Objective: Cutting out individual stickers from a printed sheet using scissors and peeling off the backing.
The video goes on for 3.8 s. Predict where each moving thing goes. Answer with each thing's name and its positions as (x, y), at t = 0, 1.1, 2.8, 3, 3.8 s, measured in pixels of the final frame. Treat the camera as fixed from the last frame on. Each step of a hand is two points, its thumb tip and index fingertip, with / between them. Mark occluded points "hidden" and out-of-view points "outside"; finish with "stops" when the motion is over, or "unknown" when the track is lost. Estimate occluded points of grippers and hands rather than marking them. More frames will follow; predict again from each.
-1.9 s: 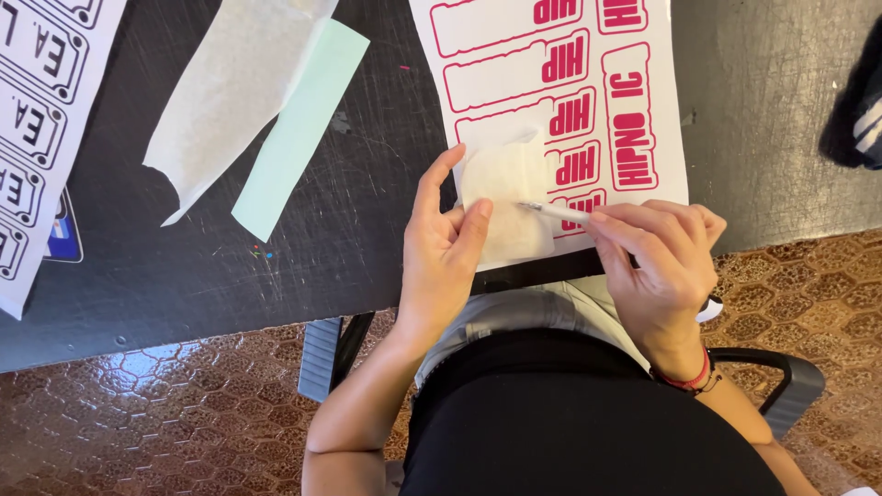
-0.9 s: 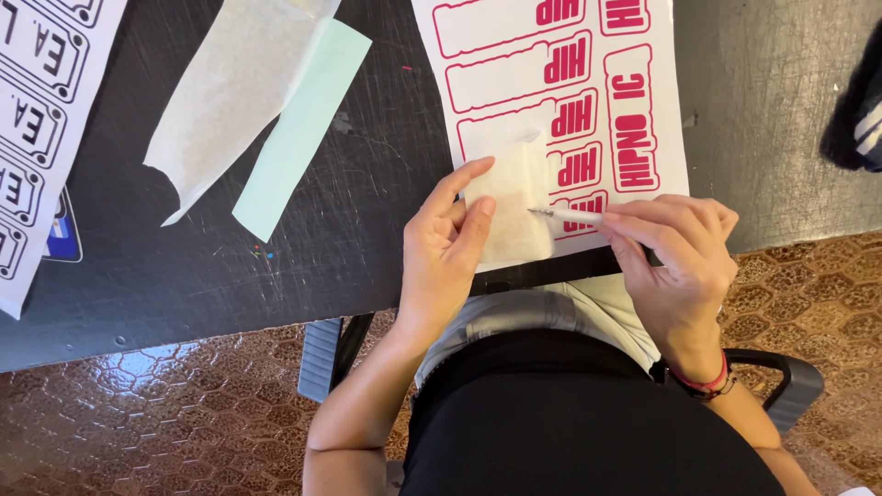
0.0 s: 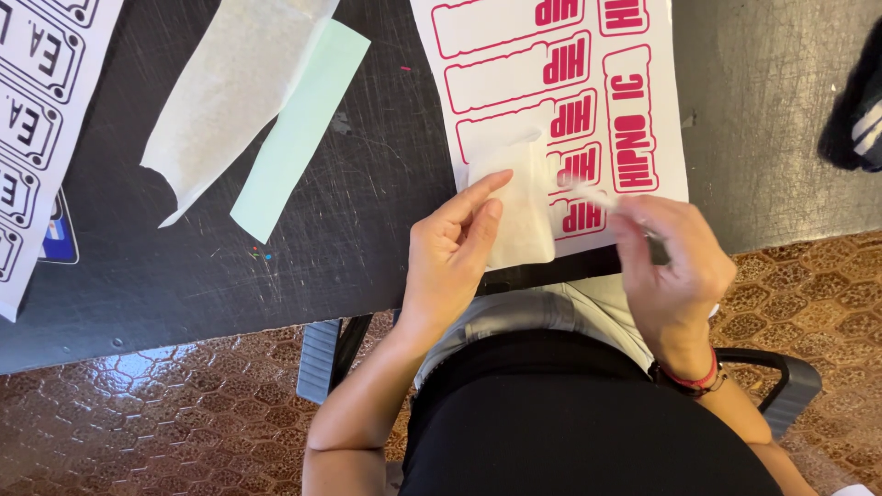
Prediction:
white pen-style craft knife: (620, 209) (607, 277) hidden (851, 261) (616, 275)
left hand: (497, 207)/(508, 175) (509, 211)/(521, 177) (517, 215)/(526, 179) (513, 216)/(523, 181) (506, 212)/(521, 178)
right hand: (619, 211)/(621, 206) (575, 258)/(576, 250) (875, 281)/outside outside/(874, 209) (556, 235)/(559, 232)

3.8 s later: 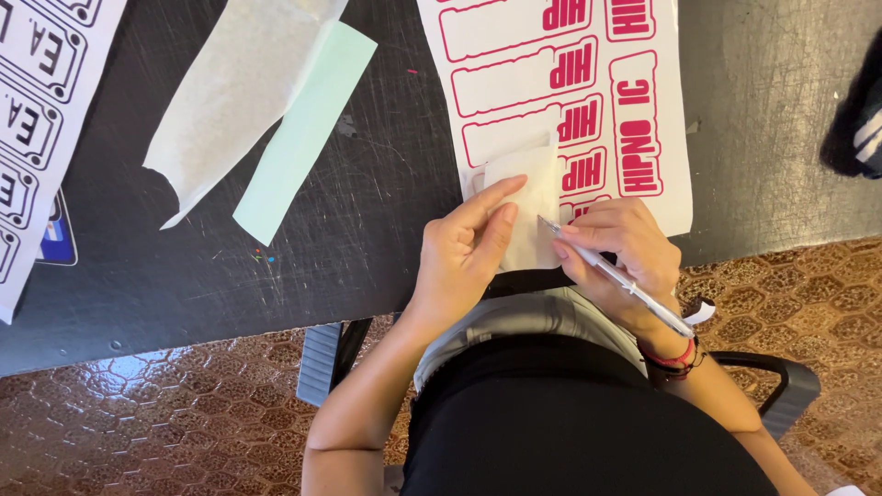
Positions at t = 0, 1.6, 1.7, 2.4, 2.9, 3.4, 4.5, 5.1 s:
white pen-style craft knife: (619, 278) (874, 313) (848, 289) (701, 232) (700, 233) (692, 227) (718, 253) (612, 278)
translucent transfer tape piece: (521, 205) (535, 205) (541, 206) (566, 198) (562, 200) stops
left hand: (509, 215)/(524, 181) (547, 250)/(556, 185) (560, 284)/(565, 222) (548, 331)/(518, 253) (636, 306)/(590, 196) (585, 316)/(546, 210) (587, 316)/(564, 222) (584, 313)/(561, 221)
right hand: (560, 239)/(562, 235) outside outside/(860, 209) (641, 219)/(689, 193) (652, 217)/(685, 194) (644, 211)/(676, 190) (700, 218)/(729, 212) (597, 233)/(613, 233)

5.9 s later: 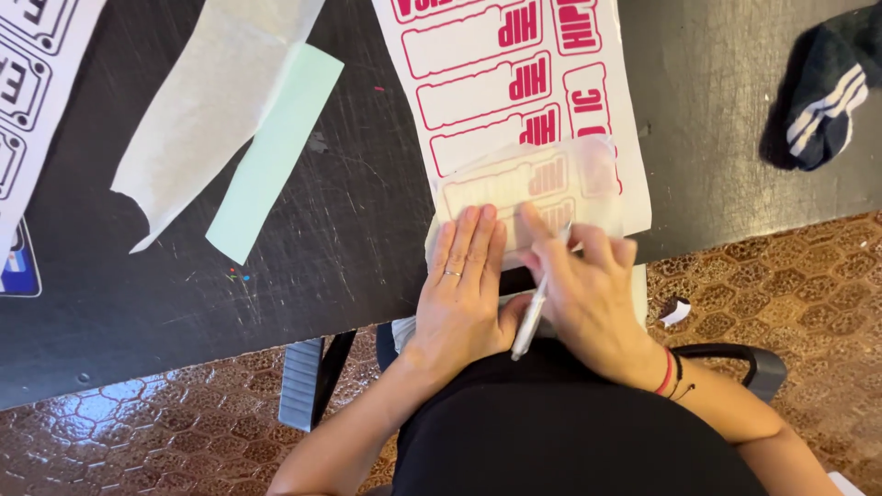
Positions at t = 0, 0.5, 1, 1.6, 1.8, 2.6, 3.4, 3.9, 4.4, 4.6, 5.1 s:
white pen-style craft knife: (542, 292) (562, 277) (473, 274) (477, 263) (524, 249) (557, 231) (567, 262) (573, 289) (595, 306) (591, 306) (588, 317)
left hand: (536, 294)/(499, 224) (520, 219)/(522, 160) (454, 247)/(438, 186) (441, 248)/(431, 197) (437, 255)/(431, 196) (523, 237)/(513, 195) (537, 224)/(532, 209) (528, 251)/(515, 233) (583, 305)/(580, 247) (537, 304)/(532, 260) (555, 300)/(555, 252)
right hand: (523, 253)/(529, 210) (555, 242)/(565, 241) (458, 251)/(449, 202) (464, 233)/(455, 190) (520, 216)/(514, 170) (556, 203)/(569, 163) (567, 240)/(565, 208) (572, 256)/(570, 219) (589, 278)/(582, 260) (583, 277)/(581, 262) (583, 282)/(581, 270)

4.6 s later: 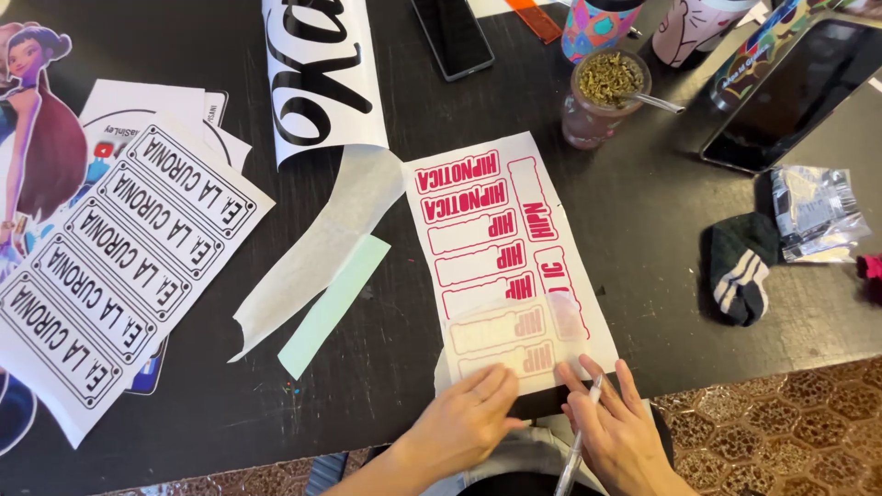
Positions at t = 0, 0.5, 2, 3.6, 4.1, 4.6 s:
white pen-style craft knife: (580, 435) (577, 442) (794, 270) hidden hidden hidden
left hand: (526, 425)/(518, 382) (544, 424)/(538, 377) (508, 407)/(493, 384) unknown
right hand: (571, 406)/(567, 392) (567, 409)/(565, 398) (791, 266)/(755, 237) outside unknown

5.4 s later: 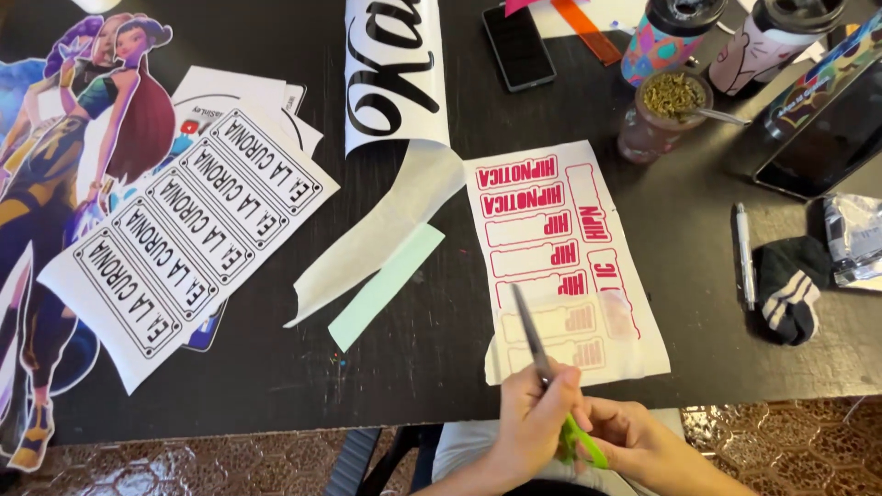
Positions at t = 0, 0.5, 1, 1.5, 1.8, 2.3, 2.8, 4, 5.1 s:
white sheet of pink HIPNOTICA stickers: (555, 258) (555, 258) (555, 258) (565, 267) (562, 262) (556, 267) (521, 161) (532, 118) (561, 156)
translucent transfer tape piece: (562, 339) (562, 339) (562, 339) (571, 348) (573, 342) (562, 351) (522, 236) (529, 195) (538, 239)
green-handled scissors: (554, 390) (671, 398) (782, 360) (773, 362) (750, 340) (713, 341) (700, 350) (596, 276) (609, 272)
left hand: (575, 370)/(581, 419) (570, 400)/(539, 349) (559, 414)/(529, 362) (518, 376)/(524, 364) (524, 371)/(530, 362) (497, 337)/(509, 332) (461, 262)/(448, 226) (450, 219)/(430, 176) (474, 242)/(457, 190)
right hand: (579, 444)/(582, 450) (643, 448)/(659, 476) (716, 370)/(720, 358) (713, 380)/(721, 373) (721, 370)/(699, 369) (665, 376)/(677, 371) (677, 387)/(655, 407) (577, 315)/(571, 343) (581, 298)/(590, 337)

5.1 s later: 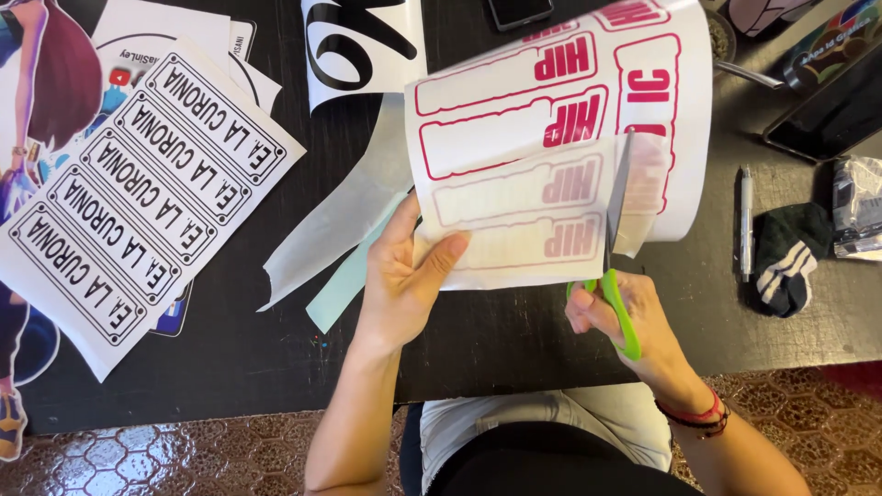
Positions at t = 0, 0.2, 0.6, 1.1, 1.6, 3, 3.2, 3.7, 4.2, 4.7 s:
white sheet of pink HIPNOTICA stickers: (558, 117) (557, 121) (553, 127) (531, 114) (562, 157) (568, 165) (580, 172) (581, 180) (591, 196) (602, 223)
translucent transfer tape piece: (531, 214) (526, 218) (523, 223) (472, 182) (457, 181) (468, 189) (486, 206) (492, 216) (502, 223) (513, 238)
green-handled scissors: (608, 259) (605, 254) (604, 250) (567, 271) (587, 271) (585, 272) (588, 269) (580, 262) (581, 267) (577, 254)
left hand: (461, 233)/(440, 172) (462, 233)/(437, 170) (459, 236)/(437, 176) (490, 204)/(450, 161) (467, 216)/(460, 150) (475, 224)/(472, 148) (507, 245)/(501, 174) (507, 246)/(503, 175) (504, 249)/(510, 198) (526, 266)/(521, 209)
right hand: (577, 288)/(584, 326) (570, 290)/(582, 327) (565, 297)/(578, 319) (551, 310)/(552, 356) (579, 322)/(613, 350) (567, 317)/(616, 355) (566, 312)/(599, 350) (557, 303)/(592, 343) (556, 320)/(588, 354) (554, 307)/(567, 334)

